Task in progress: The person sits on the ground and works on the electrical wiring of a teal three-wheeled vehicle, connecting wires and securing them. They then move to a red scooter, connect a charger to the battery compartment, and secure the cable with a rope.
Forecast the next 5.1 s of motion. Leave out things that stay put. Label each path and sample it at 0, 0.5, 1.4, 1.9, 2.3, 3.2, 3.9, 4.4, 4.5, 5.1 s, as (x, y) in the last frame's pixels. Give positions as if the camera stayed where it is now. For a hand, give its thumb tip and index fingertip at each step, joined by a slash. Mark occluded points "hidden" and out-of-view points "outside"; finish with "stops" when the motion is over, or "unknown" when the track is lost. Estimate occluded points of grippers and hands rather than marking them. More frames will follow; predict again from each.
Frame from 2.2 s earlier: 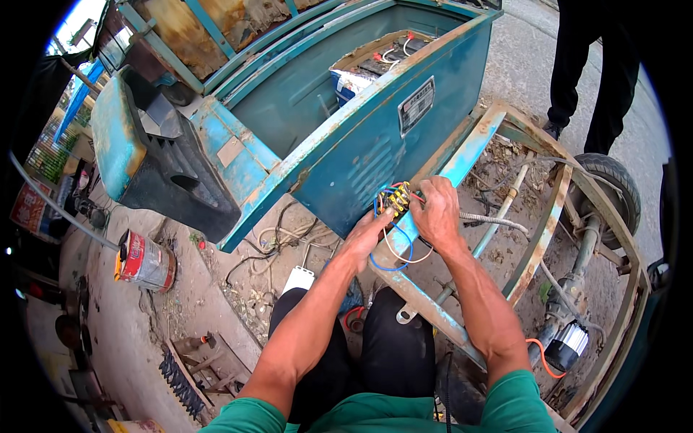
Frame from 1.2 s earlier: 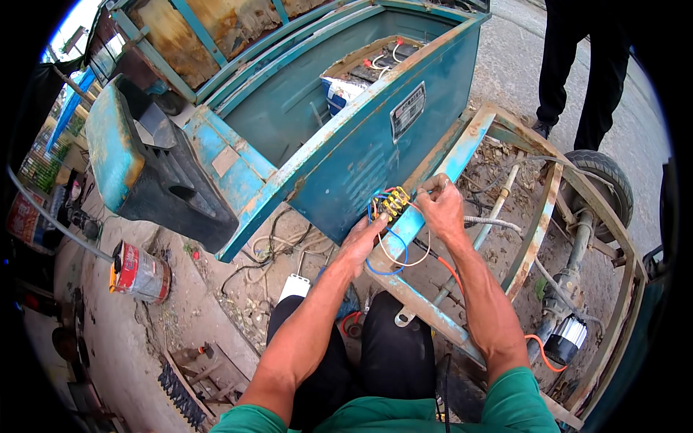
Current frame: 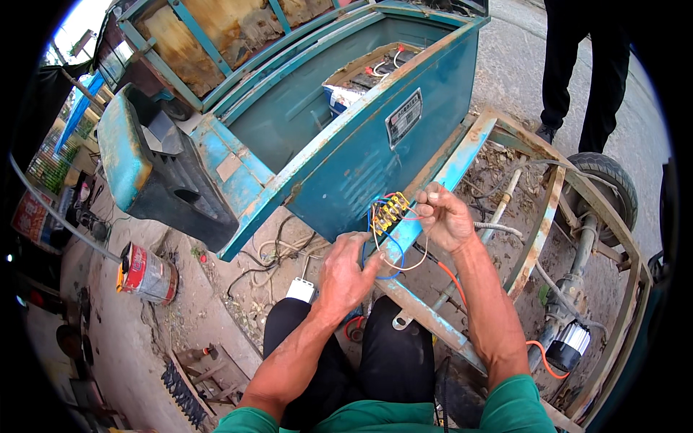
thin white wire: (405, 268) (408, 268) (406, 269) (413, 264) (418, 261) (420, 256) (412, 266) stops
left hand: (377, 255)/(362, 228) (391, 252)/(389, 243) (384, 248)/(387, 247) (400, 261)/(403, 261) (424, 279)/(427, 280) (418, 263)/(408, 260) (401, 249)/(401, 242) (405, 250)/(403, 243) (404, 247)/(399, 242) (400, 228)/(394, 231)
right hand: (434, 194)/(433, 194) (421, 213)/(418, 213) (416, 199)/(408, 198) (425, 188)/(416, 195) (424, 188)/(417, 199) (401, 222)/(399, 214) (405, 212)/(402, 202) (406, 214)/(404, 205) (405, 214)/(403, 205) (401, 218)/(405, 214)

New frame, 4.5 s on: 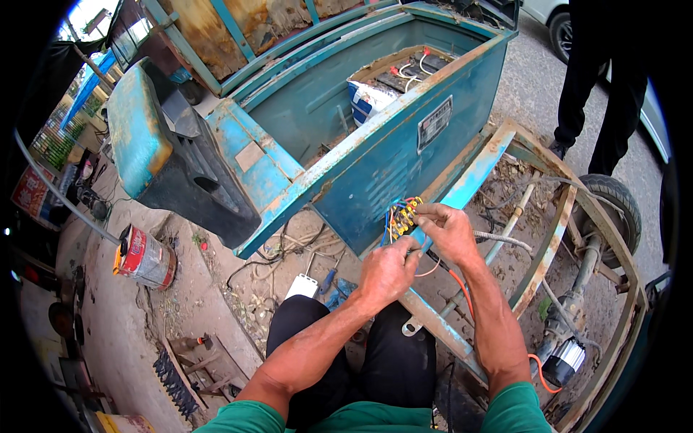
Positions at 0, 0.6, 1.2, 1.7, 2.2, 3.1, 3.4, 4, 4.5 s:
left hand: (417, 253)/(412, 248) (414, 233)/(408, 236) (413, 232)/(406, 231) (412, 233)/(408, 237) (414, 230)/(409, 235) (376, 250)/(374, 252) (384, 255)/(370, 245) (394, 236)/(387, 228) (404, 239)/(397, 234)
right hand: (420, 220)/(418, 210) (416, 223)/(420, 219) (422, 212)/(421, 217) (417, 221)/(416, 219) (419, 227)/(417, 217) (444, 218)/(439, 203) (442, 219)/(436, 205) (429, 219)/(426, 207) (424, 206)/(425, 201)

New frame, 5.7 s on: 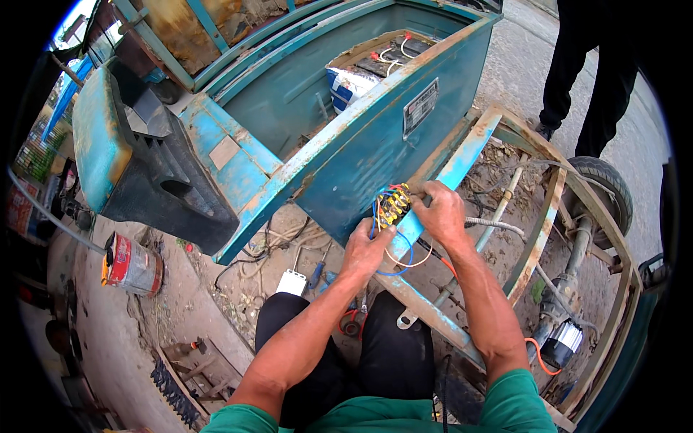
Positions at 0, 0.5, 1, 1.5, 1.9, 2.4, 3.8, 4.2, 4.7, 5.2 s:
yellow and black terminal block: (393, 206) (393, 206) (391, 208) (389, 208) (392, 207) (394, 203) (397, 198) (397, 198) (407, 197) (406, 191)
left hand: (392, 229)/(387, 227) (392, 230)/(386, 228) (394, 230)/(388, 229) (389, 230)/(382, 226) (389, 245)/(373, 218) (419, 226)/(387, 195) (401, 224)/(398, 195) (402, 226)/(400, 197) (398, 193)/(398, 186) (398, 191)/(398, 185)

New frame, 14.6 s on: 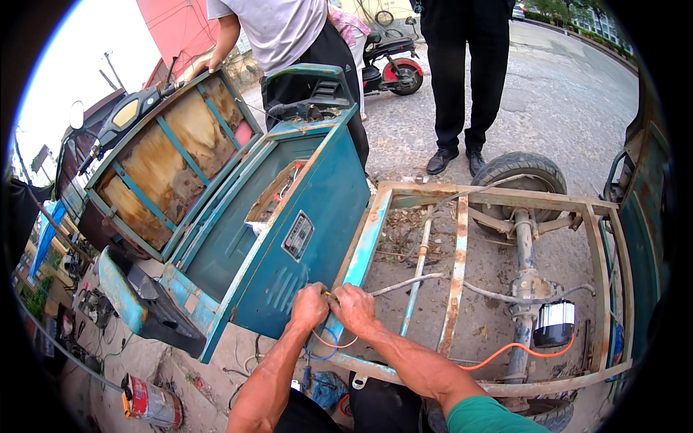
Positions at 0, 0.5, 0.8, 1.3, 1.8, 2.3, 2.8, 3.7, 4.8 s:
yellow and black terminal block: (327, 294) (330, 294) (335, 293) (339, 294) (344, 295) hidden hidden hidden hidden
left hand: (323, 294)/(324, 291) (325, 294)/(326, 291) (330, 295)/(329, 292) (333, 297)/(331, 293) (338, 297)/(335, 294) (363, 300)/(356, 290) outside (139, 401)/(143, 405) (114, 255)/(116, 257)
right hand: (332, 300)/(337, 296) (334, 301)/(338, 296) (337, 301)/(343, 298) (339, 300)/(343, 296) (342, 298)/(346, 296) (351, 295)/(356, 289) (368, 328)/(373, 320) (160, 385)/(175, 390) (137, 278)/(140, 286)

